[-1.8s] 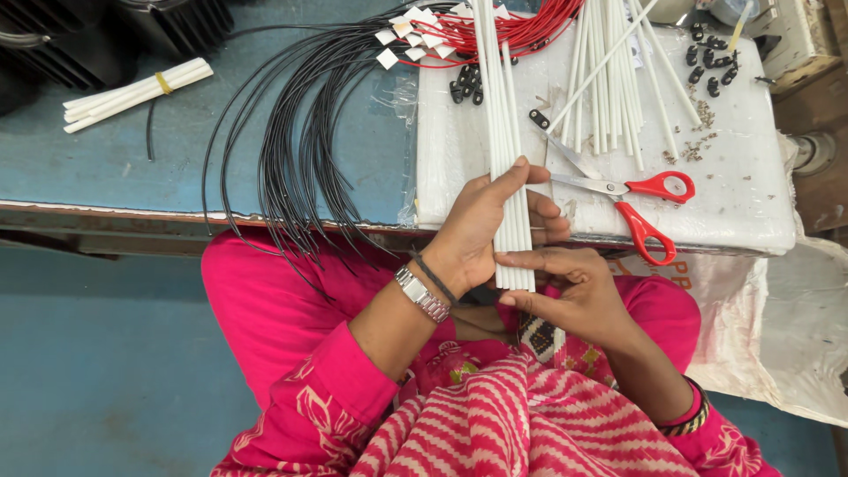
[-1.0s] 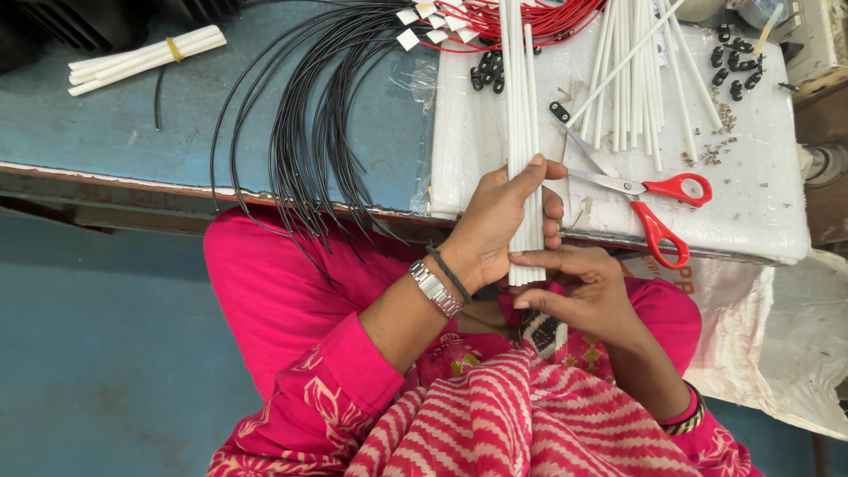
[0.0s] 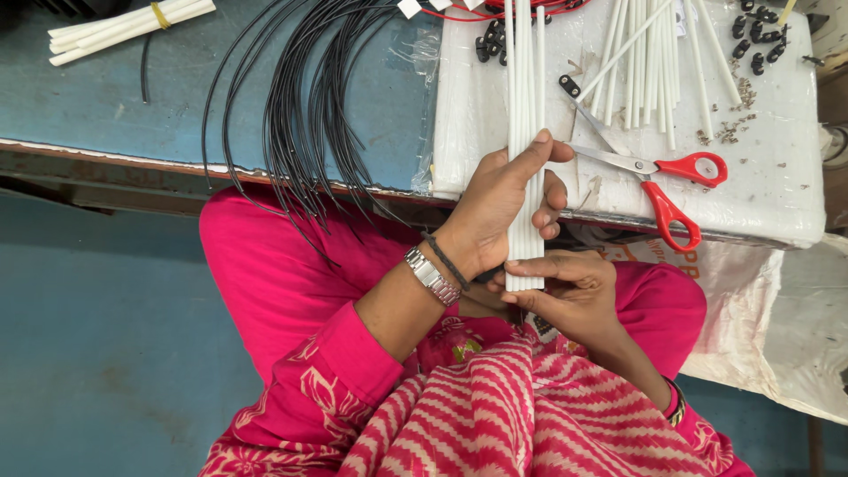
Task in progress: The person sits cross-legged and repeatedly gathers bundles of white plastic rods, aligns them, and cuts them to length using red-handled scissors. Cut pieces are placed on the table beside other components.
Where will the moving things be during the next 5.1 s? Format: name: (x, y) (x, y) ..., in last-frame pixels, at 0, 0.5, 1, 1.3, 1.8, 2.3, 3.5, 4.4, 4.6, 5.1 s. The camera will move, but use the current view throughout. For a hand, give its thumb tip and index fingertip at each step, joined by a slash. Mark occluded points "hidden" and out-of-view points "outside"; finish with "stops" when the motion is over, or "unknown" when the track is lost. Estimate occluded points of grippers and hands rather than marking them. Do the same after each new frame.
bundle of long white rods: (525, 126) (527, 128) (524, 129) (525, 129) (527, 129) (522, 110) (510, 168) (512, 180) stops
left hand: (542, 136)/(566, 159) (545, 137)/(567, 164) (545, 141)/(566, 165) (545, 142)/(566, 166) (547, 144)/(568, 168) (537, 149)/(559, 169) (518, 118)/(543, 129) stops
right hand: (512, 295)/(510, 266) (510, 296)/(505, 267) (511, 301)/(501, 265) (513, 300)/(503, 266) (508, 307)/(498, 268) (502, 299)/(494, 269) (500, 349)/(491, 319) (488, 344)/(487, 309) stops

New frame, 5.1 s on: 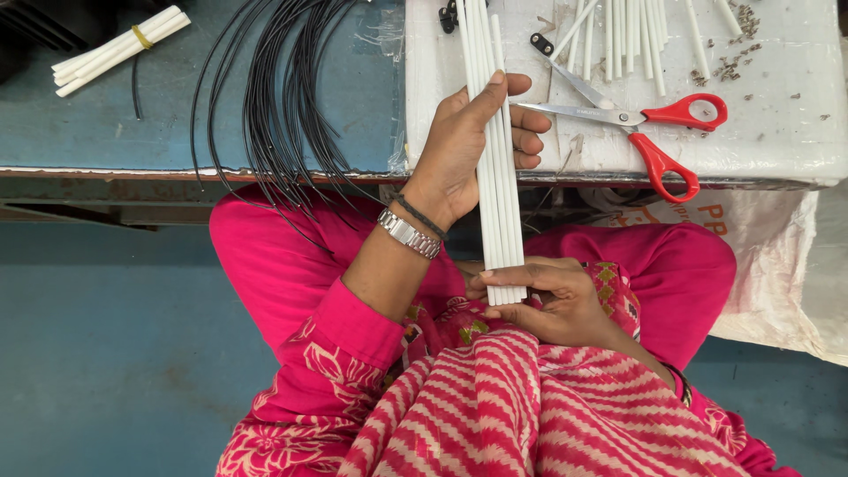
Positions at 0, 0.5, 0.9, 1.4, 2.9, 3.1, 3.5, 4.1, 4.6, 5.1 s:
left hand: (495, 75)/(525, 85) (495, 73)/(524, 84) (501, 73)/(530, 85) (502, 72)/(533, 84) (508, 73)/(534, 86) stops

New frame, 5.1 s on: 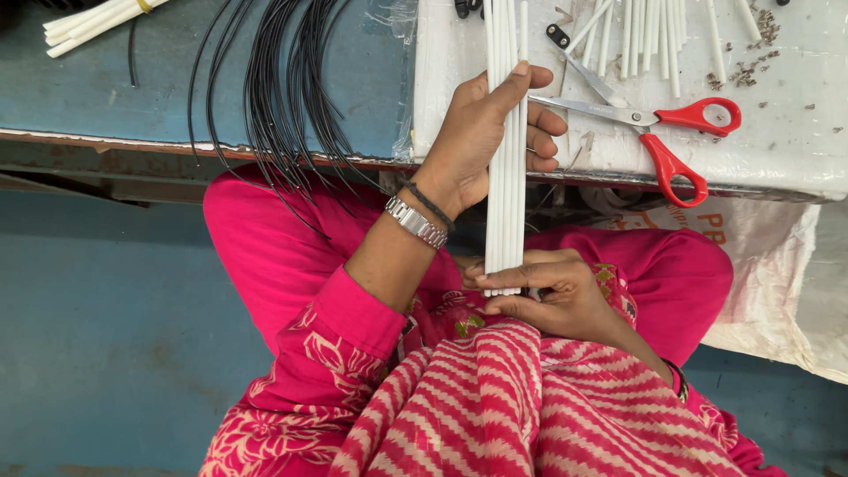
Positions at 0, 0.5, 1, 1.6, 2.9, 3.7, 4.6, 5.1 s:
bundle of long white rods: (507, 143) (510, 143) (510, 144) (507, 144) (505, 145) (473, 137) (468, 130) (469, 66)
left hand: (521, 66)/(548, 79) (522, 67)/(548, 78) (521, 66)/(549, 77) (520, 68)/(547, 79) (515, 69)/(541, 82) (481, 77)/(509, 92) (477, 78)/(507, 93) (491, 150)/(516, 159)
right hand: (493, 311)/(480, 280) (484, 307)/(475, 274) (486, 294)/(480, 272) (484, 306)/(478, 276) (507, 263)/(514, 197) (463, 270)/(450, 271) (455, 272)/(444, 273) (469, 268)/(457, 272)

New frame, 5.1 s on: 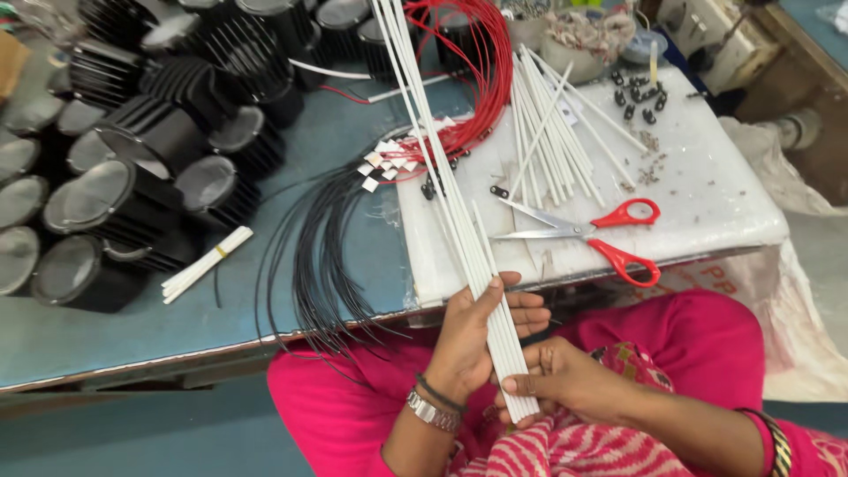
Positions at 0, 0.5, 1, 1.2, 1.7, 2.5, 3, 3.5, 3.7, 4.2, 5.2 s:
bundle of long white rods: (458, 219) (492, 260) (503, 267) (501, 267) (502, 267) (503, 270) (506, 270) stops
left hand: (493, 275)/(517, 275) (506, 272)/(527, 289) (513, 264)/(538, 280) (512, 265)/(537, 279) (510, 264)/(538, 279) (512, 267)/(536, 282) (517, 270)/(541, 285) (520, 273)/(545, 285) (520, 273)/(545, 286) stops
right hand: (506, 380)/(497, 387) (527, 390)/(516, 394) (555, 446)/(537, 382) (541, 441)/(526, 390) (543, 428)/(524, 391) (543, 435)/(524, 391) (545, 439)/(525, 396) stops

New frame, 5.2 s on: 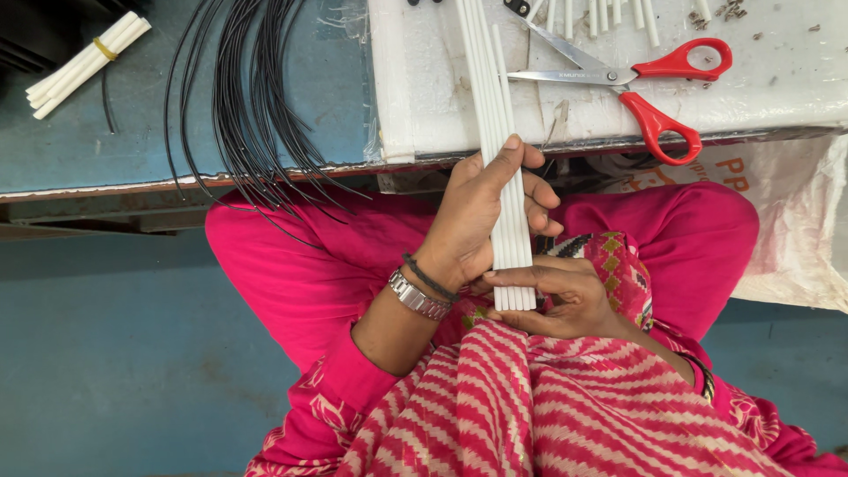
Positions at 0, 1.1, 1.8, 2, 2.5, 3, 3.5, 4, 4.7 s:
bundle of long white rods: (498, 133) (503, 137) (465, 65) (455, 73) (452, 68) (447, 75) (469, 145) stops
left hand: (511, 140)/(537, 161) (516, 146)/(546, 165) (499, 115)/(523, 110) (484, 89)/(503, 83) (479, 90)/(496, 82) (467, 82)/(492, 82) (468, 47)/(499, 54) (460, 44)/(494, 58) (461, 43)/(493, 62)
right hand: (497, 319)/(491, 277) (501, 327)/(495, 281) (497, 319)/(483, 294) (499, 315)/(479, 294) (494, 318)/(476, 293) (489, 324)/(472, 295) (477, 335)/(466, 287) stops

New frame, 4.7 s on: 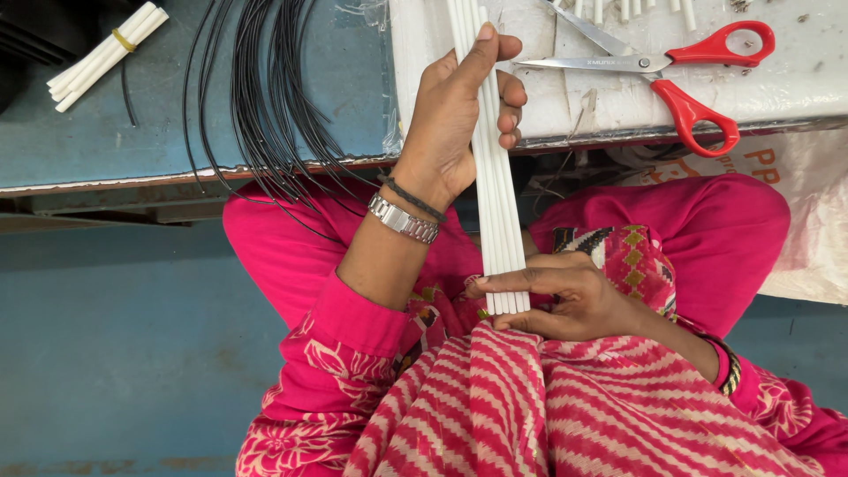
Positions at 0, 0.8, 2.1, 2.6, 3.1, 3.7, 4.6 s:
bundle of long white rods: (489, 139) (482, 96) (488, 141) (457, 138) (326, 80) (318, 69) (297, 184)
red-handled scissors: (647, 64) (647, 64) (647, 64) (647, 64) (631, 79) (632, 46) (432, 222)
left hand: (485, 30)/(517, 49) (488, 45)/(510, 62) (486, 44)/(510, 62) (454, 53)/(474, 70) (336, 92)/(354, 113) (331, 79)/(348, 105) (304, 225)/(321, 247)
right hand: (502, 329)/(482, 283) (506, 327)/(487, 282) (499, 334)/(480, 290) (585, 269)/(576, 202) (695, 124)/(704, 48) (709, 84)/(725, 28) (474, 256)/(484, 253)

